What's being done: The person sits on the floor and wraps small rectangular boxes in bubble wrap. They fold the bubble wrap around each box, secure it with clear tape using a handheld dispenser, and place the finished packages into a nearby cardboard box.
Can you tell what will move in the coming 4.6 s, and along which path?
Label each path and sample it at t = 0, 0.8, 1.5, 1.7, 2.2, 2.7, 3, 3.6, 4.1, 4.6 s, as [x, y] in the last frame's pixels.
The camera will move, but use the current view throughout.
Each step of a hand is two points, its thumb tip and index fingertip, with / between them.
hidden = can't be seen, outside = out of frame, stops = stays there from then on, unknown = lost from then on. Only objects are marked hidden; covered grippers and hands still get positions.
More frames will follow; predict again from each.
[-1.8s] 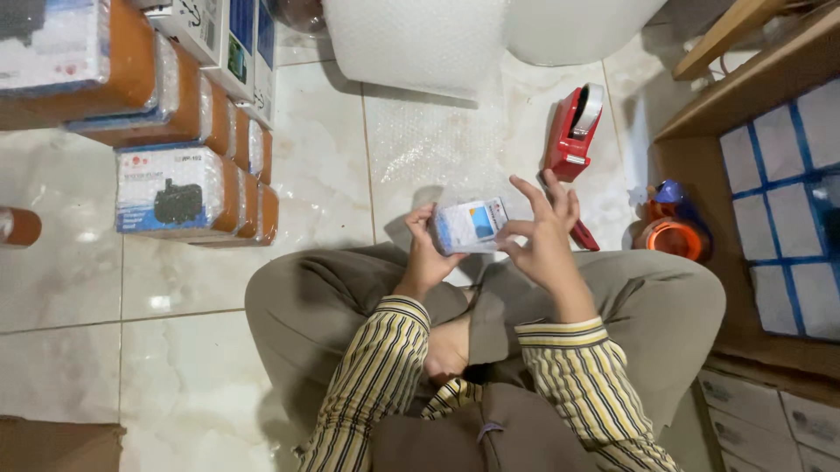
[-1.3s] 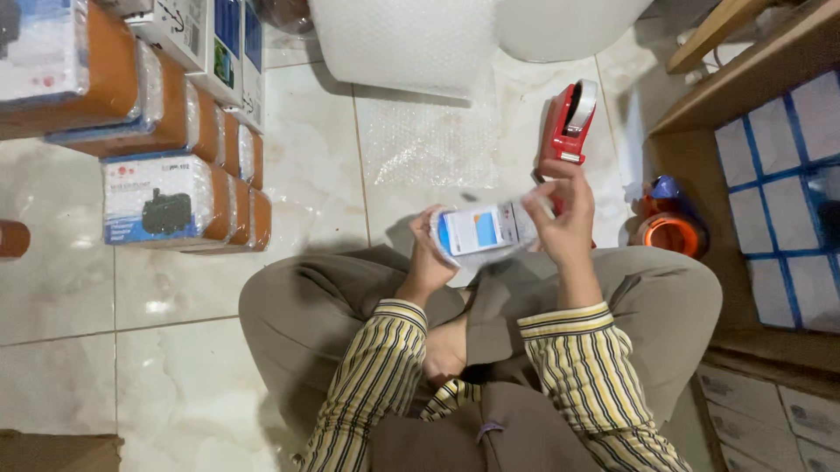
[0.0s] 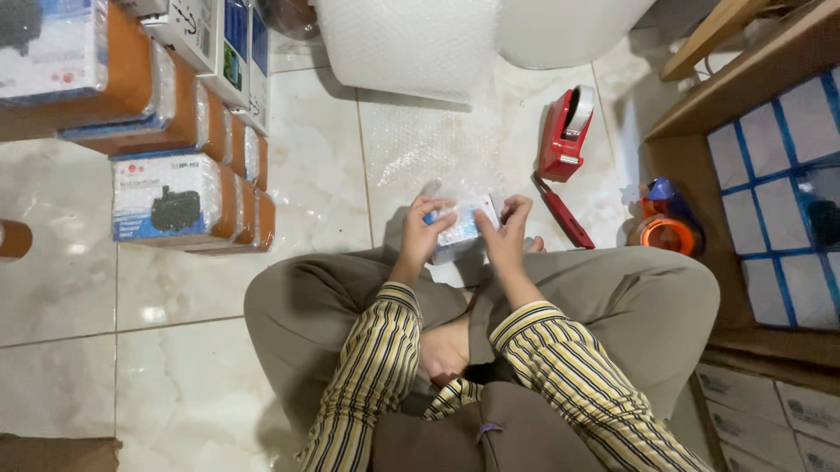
blue and white pump box in bubble wrap: [462, 223] [456, 218] [466, 215] [475, 214] [469, 219] [465, 222] [459, 218] [465, 214] [480, 220] [475, 225]
orange and blue handheld tape dispenser: [664, 220] [664, 220] [664, 220] [664, 220] [664, 220] [664, 220] [664, 220] [664, 220] [668, 220] [548, 207]
left hand: [458, 215]/[454, 202] [455, 201]/[459, 185] [472, 227]/[465, 192] [471, 226]/[472, 203] [468, 233]/[475, 224] [462, 234]/[475, 226] [461, 233]/[471, 238] [479, 234]/[466, 219] [481, 237]/[475, 197] [477, 251]/[480, 198]
right hand: [481, 209]/[506, 203] [470, 209]/[467, 196] [480, 214]/[477, 204] [473, 223]/[474, 208] [569, 148]/[575, 150] [541, 178]/[541, 182] [476, 214]/[477, 223] [490, 237]/[494, 225] [655, 238]/[691, 230] [554, 234]/[536, 184]

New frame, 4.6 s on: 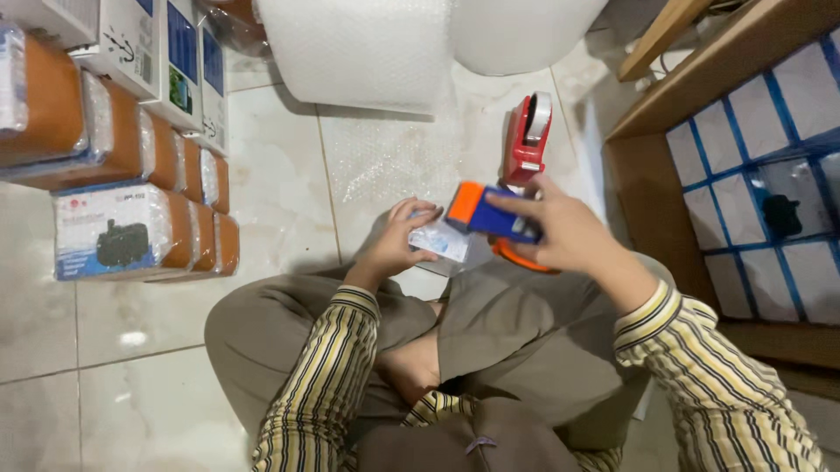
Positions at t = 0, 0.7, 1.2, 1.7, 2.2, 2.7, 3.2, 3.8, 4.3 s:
blue and white pump box in bubble wrap: [438, 240] [375, 227] [394, 233] [367, 235] [356, 232] [384, 229] [374, 230] [364, 226] [388, 231]
orange and blue handheld tape dispenser: [501, 223] [436, 247] [428, 242] [427, 251] [423, 254] [425, 247] [429, 254] [585, 193] [638, 226]
left hand: [441, 266]/[441, 213] [365, 242]/[360, 194] [419, 267]/[415, 212] [400, 284]/[415, 218] [336, 245]/[340, 204] [390, 257]/[396, 210] [376, 256]/[403, 217] [371, 237]/[337, 200] [344, 216]/[345, 206]
right hand: [510, 249]/[489, 199] [448, 278]/[429, 233] [449, 272]/[423, 221] [448, 282]/[418, 240] [442, 284]/[416, 242] [447, 279]/[419, 229] [447, 280]/[423, 239] [601, 198]/[595, 145] [655, 232]/[658, 216]

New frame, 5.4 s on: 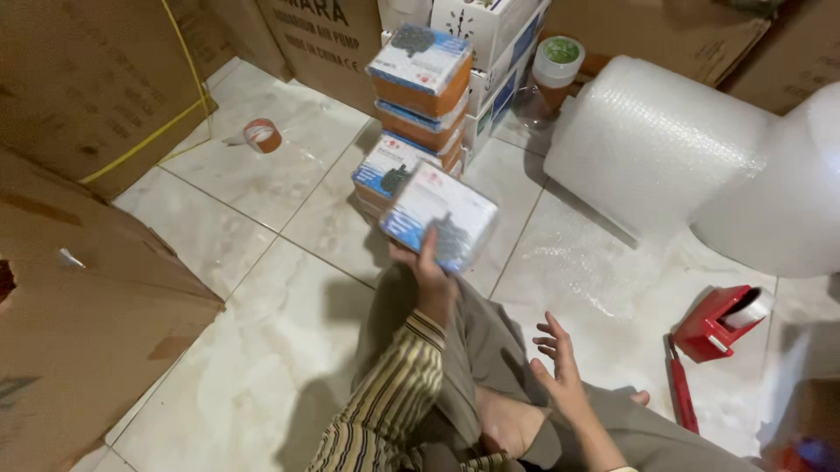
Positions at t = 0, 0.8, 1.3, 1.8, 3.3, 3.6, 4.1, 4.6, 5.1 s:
blue and white pump box in bubble wrap: [440, 216] [393, 149] stops
blue and white water pump box: hidden hidden hidden hidden hidden hidden outside outside [805, 265]
sheet of bubble wrap: [584, 260] [584, 260] [591, 265] [576, 278] [564, 303] [558, 289] [568, 289] [560, 294] [575, 301]
roll of bubble wrap: [652, 147] [652, 147] [652, 147] [652, 147] [663, 121] [656, 133] stops
left hand: [432, 231]/[392, 233] [376, 159]/[349, 170] [568, 297]/[586, 270] [561, 338]/[568, 311] [551, 387]/[559, 353] [554, 384]/[550, 359] [553, 371]/[542, 356] [528, 354]/[542, 358] [545, 358]/[553, 359]
right hand: [534, 359]/[548, 315] [514, 368]/[525, 325] [617, 354]/[621, 323] [602, 341]/[609, 319] [662, 220]/[675, 185] outside outside outside [670, 335]/[693, 265]

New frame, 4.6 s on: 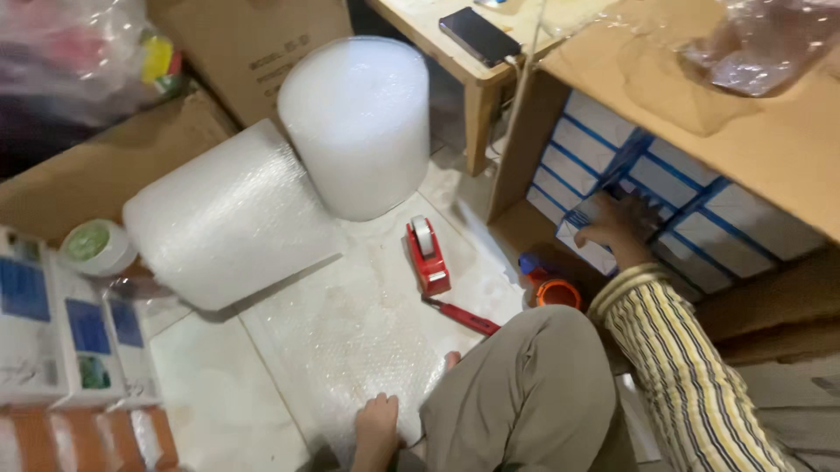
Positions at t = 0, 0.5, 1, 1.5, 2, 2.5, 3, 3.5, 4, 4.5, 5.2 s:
blue and white water pump box: [591, 233] [376, 303] [312, 312] [311, 312] [319, 306] [351, 357] stops
red utility knife: [463, 316] [463, 316] [463, 316] [463, 316] [463, 316] [463, 316] [463, 316] hidden hidden hidden [440, 297]
sheet of bubble wrap: [348, 354] [353, 352] [343, 361] [345, 361] [340, 352] [341, 338] [360, 381] [361, 359] [366, 347] [367, 357] [360, 352]
left hand: [382, 427]/[391, 416] [389, 421]/[393, 412] [387, 412]/[389, 417] [402, 414]/[397, 392] [389, 395]/[389, 393] [357, 405]/[360, 407] [390, 440]/[387, 430] [345, 370]/[346, 367] [326, 333]/[327, 327] [327, 334]/[333, 337] [326, 339]/[331, 341]
right hand: [581, 249]/[597, 202] [392, 337]/[344, 284] [327, 343]/[281, 305] [317, 349]/[281, 305] [343, 342]/[296, 314] [385, 389]/[374, 378] [408, 422]/[410, 425] [399, 336]/[399, 331] [371, 300]/[372, 299] [380, 314]/[379, 314] [447, 310]/[453, 307]

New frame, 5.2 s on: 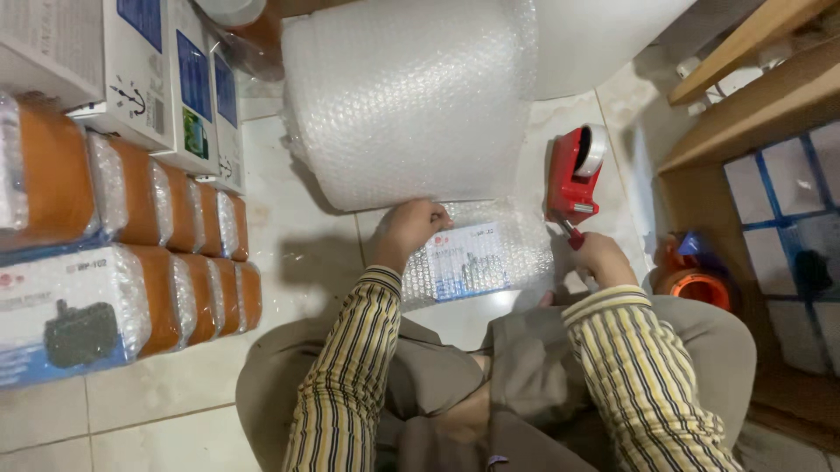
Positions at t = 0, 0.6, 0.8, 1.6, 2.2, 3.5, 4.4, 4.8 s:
red utility knife: [575, 237] [455, 180] [444, 192] [455, 199] [586, 220] [602, 267] stops
sheet of bubble wrap: [475, 256] [467, 251] [465, 251] [468, 256] [475, 250] [467, 314] [470, 277] [463, 251]
left hand: [448, 226]/[450, 229] [452, 221]/[411, 210] [452, 226]/[405, 218] [449, 228]/[395, 226] [454, 219]/[431, 217] [491, 411]/[493, 420] [498, 334]/[490, 340] [448, 217]/[447, 215]
right hand: [573, 255]/[575, 252] [473, 190]/[444, 171] [449, 204]/[432, 184] [439, 208]/[427, 207] [570, 214]/[565, 206] [462, 295]/[436, 238] [506, 339]/[498, 315] [468, 211]/[463, 209]

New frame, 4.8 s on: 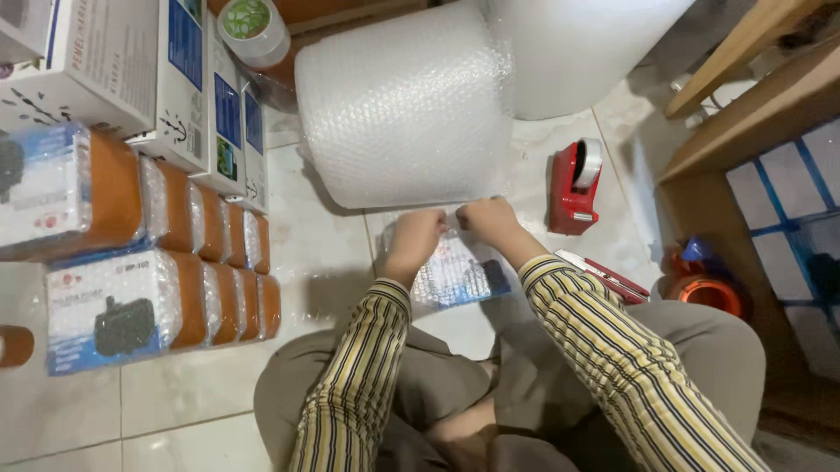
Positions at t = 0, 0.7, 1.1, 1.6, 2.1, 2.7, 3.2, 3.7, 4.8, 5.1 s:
blue and white water pump box: [466, 269] [462, 280] [464, 314] [468, 319] [472, 269] [463, 276] [467, 275] [472, 281] stops
sheet of bubble wrap: [462, 262] [472, 274] [477, 298] [489, 303] [470, 275] [456, 281] [463, 282] stops
left hand: [446, 230]/[445, 228] [444, 241]/[441, 232] [436, 237]/[434, 227] [452, 271]/[458, 279] [468, 272]/[462, 272] [475, 293]/[469, 280] [472, 288]/[466, 281] [466, 290]/[468, 273] [462, 294]/[473, 288] [463, 295]/[475, 291]
right hand: [467, 225]/[462, 224] [441, 265]/[440, 246] [442, 300]/[440, 281] [441, 300]/[452, 282] [461, 294]/[466, 293] [487, 266]/[485, 261] [500, 278]/[536, 240] [550, 265]/[555, 244] [577, 215]/[580, 205] [574, 197]/[575, 201]

